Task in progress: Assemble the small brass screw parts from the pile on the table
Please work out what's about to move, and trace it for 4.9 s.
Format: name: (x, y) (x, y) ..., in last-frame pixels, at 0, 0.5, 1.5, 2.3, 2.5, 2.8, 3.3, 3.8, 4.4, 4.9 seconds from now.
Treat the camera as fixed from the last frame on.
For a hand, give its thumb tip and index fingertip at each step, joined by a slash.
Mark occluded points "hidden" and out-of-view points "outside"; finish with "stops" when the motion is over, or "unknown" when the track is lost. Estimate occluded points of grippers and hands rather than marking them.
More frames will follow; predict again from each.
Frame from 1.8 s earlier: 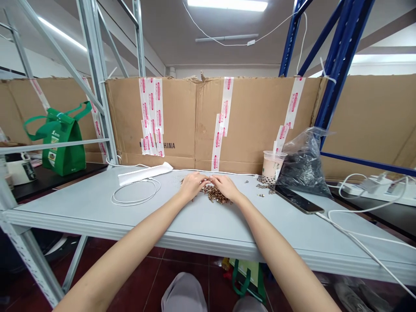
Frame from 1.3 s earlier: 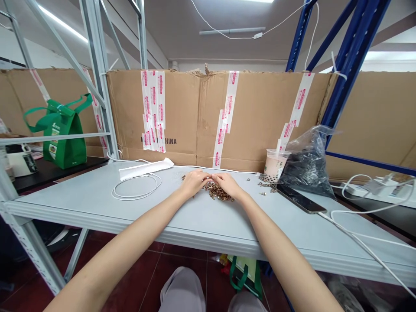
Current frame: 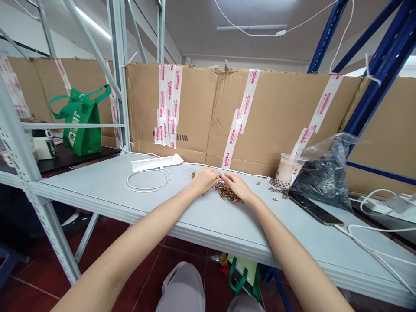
small brass screw assembly: (221, 176) (221, 175) (222, 175) (222, 173) (234, 175) hidden hidden hidden hidden hidden
small brass screw: hidden hidden hidden hidden hidden hidden (205, 192) (210, 193) (216, 186) (220, 178)
small metal fitting: hidden hidden hidden hidden hidden hidden hidden hidden (194, 169) (217, 177)
left hand: (222, 179)/(220, 177) (222, 179)/(220, 178) (223, 178)/(220, 176) (222, 177)/(218, 174) (212, 173)/(212, 168) (190, 169)/(192, 169) (186, 170)/(188, 173) (186, 172)/(187, 173) (195, 170)/(194, 170) (219, 177)/(219, 177)
right hand: (223, 175)/(224, 185) (223, 175)/(225, 183) (224, 174)/(225, 181) (224, 173)/(225, 176) (235, 175)/(237, 177) (248, 181)/(249, 178) (209, 194)/(205, 195) (211, 194)/(211, 193) (217, 186)/(218, 185) (219, 182)/(222, 181)

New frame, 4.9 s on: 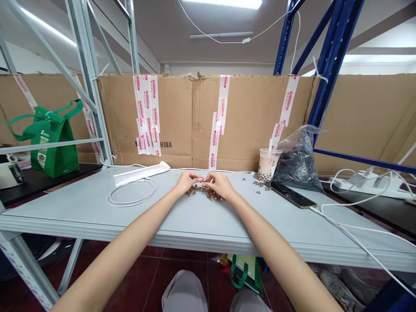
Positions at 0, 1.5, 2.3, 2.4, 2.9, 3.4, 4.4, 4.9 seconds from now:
right hand: (204, 184)/(207, 183) (205, 177)/(207, 178) (206, 177)/(207, 173) (206, 176)/(206, 174) (209, 172)/(209, 175) (208, 174)/(209, 178) (206, 176)/(206, 180) (208, 175)/(209, 184)

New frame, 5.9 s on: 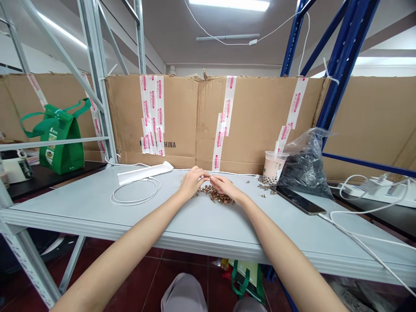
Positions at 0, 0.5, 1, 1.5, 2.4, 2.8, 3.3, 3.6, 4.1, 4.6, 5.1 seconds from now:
small brass screw: hidden hidden hidden hidden hidden hidden (199, 197) (205, 190) (207, 190) (211, 177) (210, 180)
left hand: (210, 179)/(211, 178) (211, 180)/(211, 180) (210, 181)/(211, 180) (210, 182)/(211, 181) (210, 181)/(208, 181) (182, 175)/(179, 173) (175, 182)/(176, 183) (178, 182)/(176, 181) (174, 184)/(176, 184) (205, 177)/(205, 178) (206, 178)/(207, 180)
right hand: (211, 177)/(214, 185) (212, 176)/(216, 185) (212, 176)/(215, 185) (211, 177)/(215, 187) (213, 176)/(215, 184) (243, 175)/(250, 175) (200, 198)/(200, 199) (207, 190)/(206, 190) (210, 189)/(209, 189) (212, 177)/(212, 174) (211, 180)/(213, 172)

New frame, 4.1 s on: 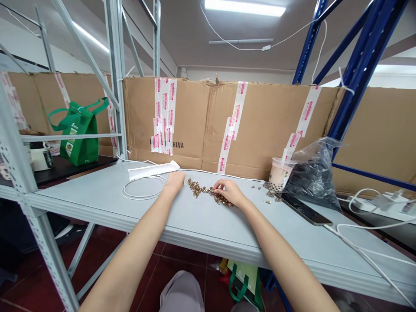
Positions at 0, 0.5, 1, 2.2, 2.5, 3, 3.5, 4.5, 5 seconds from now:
small brass screw: (213, 191) (217, 179) stops
left hand: (181, 183)/(183, 183) (211, 178)/(211, 179) (213, 179)/(213, 182) (215, 180)/(215, 178) (214, 180)/(215, 178) (216, 182)/(216, 181) stops
right hand: (215, 191)/(214, 191) (218, 179)/(219, 176) (217, 181)/(220, 174) (217, 180)/(221, 177) (216, 179)/(218, 180) (218, 177)/(222, 188) (218, 178)/(221, 190) (219, 177)/(223, 187) (219, 177)/(221, 186)

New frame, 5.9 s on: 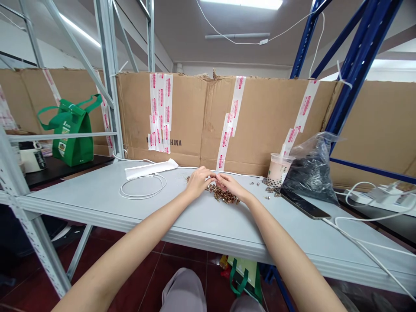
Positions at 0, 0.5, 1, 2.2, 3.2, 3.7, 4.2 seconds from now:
small brass screw: (216, 176) (215, 177) (216, 176) (219, 178) (229, 179) hidden hidden
small metal fitting: (214, 176) (213, 177) (214, 176) (217, 178) (229, 179) hidden hidden
left hand: (217, 179)/(217, 178) (216, 179)/(216, 179) (216, 179)/(216, 178) (218, 181)/(217, 180) (212, 180)/(211, 173) (188, 177)/(187, 176) (182, 179)/(185, 179)
right hand: (218, 175)/(219, 184) (217, 176)/(218, 186) (217, 176)/(220, 186) (220, 173)/(222, 187) (228, 179)/(231, 183) (215, 192)/(212, 191) (216, 198)/(215, 196)

